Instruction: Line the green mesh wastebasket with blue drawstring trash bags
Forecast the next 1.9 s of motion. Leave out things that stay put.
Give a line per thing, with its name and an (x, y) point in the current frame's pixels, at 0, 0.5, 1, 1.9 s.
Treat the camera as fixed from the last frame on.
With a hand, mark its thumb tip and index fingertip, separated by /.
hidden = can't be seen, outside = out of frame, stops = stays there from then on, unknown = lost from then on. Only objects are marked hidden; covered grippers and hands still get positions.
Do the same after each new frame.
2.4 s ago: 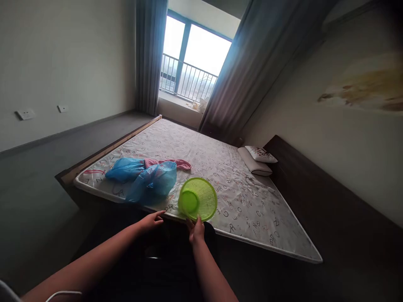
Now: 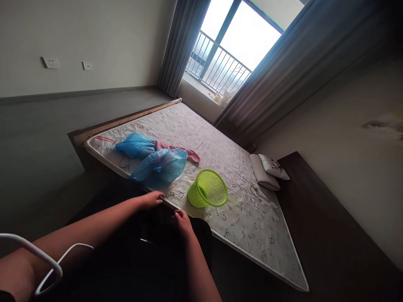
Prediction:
blue drawstring trash bag: (161, 169) (161, 169) (165, 167) (172, 175)
left hand: (160, 203)/(164, 200) (153, 182)/(157, 175) (158, 179)/(162, 175) (170, 202)/(172, 194)
right hand: (172, 212)/(174, 213) (172, 212)/(173, 214) (173, 209)/(174, 209) (175, 198)/(174, 197)

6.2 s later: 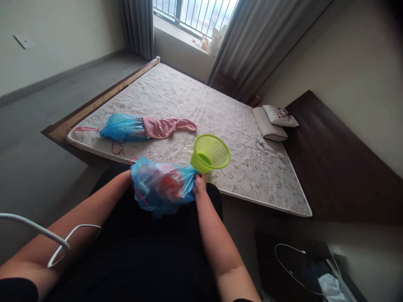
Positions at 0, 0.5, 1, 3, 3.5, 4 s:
blue drawstring trash bag: hidden (176, 168) (171, 184) (164, 142) stops
blue drawstring trash bag: (123, 128) (123, 128) (123, 128) hidden (108, 122) (155, 161)

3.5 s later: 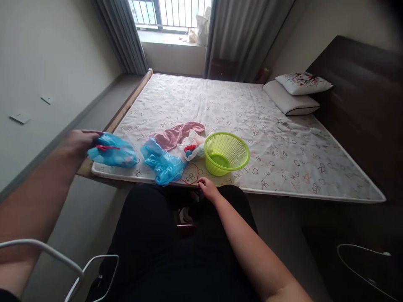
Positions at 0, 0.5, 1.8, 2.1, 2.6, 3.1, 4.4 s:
blue drawstring trash bag: (115, 151) (162, 183) (172, 187) (167, 187) (170, 185) (170, 190) (172, 194)
left hand: (104, 136)/(102, 134) (168, 176)/(163, 167) (159, 185)/(158, 183) (173, 189)/(170, 184) (170, 185)/(164, 184) (170, 192)/(167, 184) (171, 197)/(166, 183)
right hand: (198, 184)/(196, 184) (172, 187)/(174, 181) (188, 175)/(188, 179) (180, 184)/(179, 184) (187, 176)/(189, 174) (191, 176)/(194, 178) (179, 189)/(179, 176)

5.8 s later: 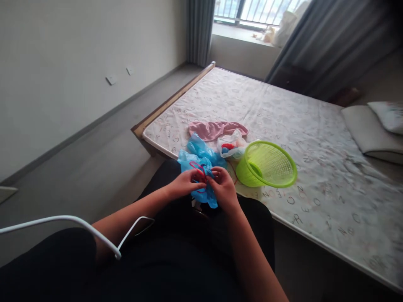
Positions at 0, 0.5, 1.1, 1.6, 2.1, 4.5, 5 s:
blue drawstring trash bag: (200, 178) (202, 180) (206, 178) (205, 184) (201, 177) hidden (170, 168)
white plastic bag with orange contents: hidden hidden hidden hidden hidden (220, 181) (226, 119)
left hand: (207, 185)/(204, 180) (208, 187)/(205, 185) (197, 170)/(195, 171) (195, 175)/(193, 177) (181, 160)/(185, 160) unknown
right hand: (208, 175)/(212, 171) (205, 180)/(210, 177) (231, 171)/(232, 171) (234, 170)/(235, 171) (241, 171)/(239, 171) (225, 169)/(222, 169) (215, 155)/(224, 147)

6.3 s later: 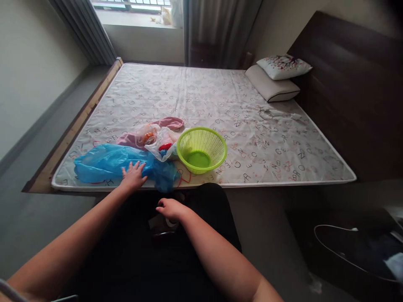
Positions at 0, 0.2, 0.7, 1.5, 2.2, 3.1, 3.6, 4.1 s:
left hand: (147, 177)/(146, 165) (129, 183)/(124, 173) (126, 191)/(124, 193) (128, 195)/(118, 185) (137, 202)/(131, 189) (119, 194)/(122, 196) (118, 194)/(119, 195) unknown
right hand: (156, 210)/(157, 208) (158, 203)/(160, 201) (163, 194)/(166, 189) (184, 193)/(186, 189) (190, 200)/(193, 185) (209, 185)/(208, 184) (208, 181)/(208, 183) (207, 178)/(206, 181)

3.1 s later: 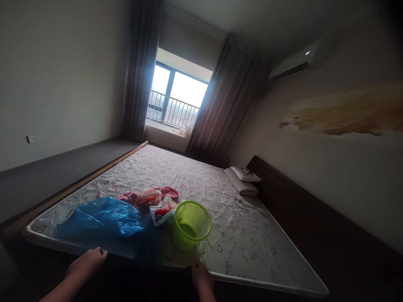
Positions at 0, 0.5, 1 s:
right hand: (197, 265)/(194, 267) (196, 260)/(194, 265) (195, 255)/(193, 261)

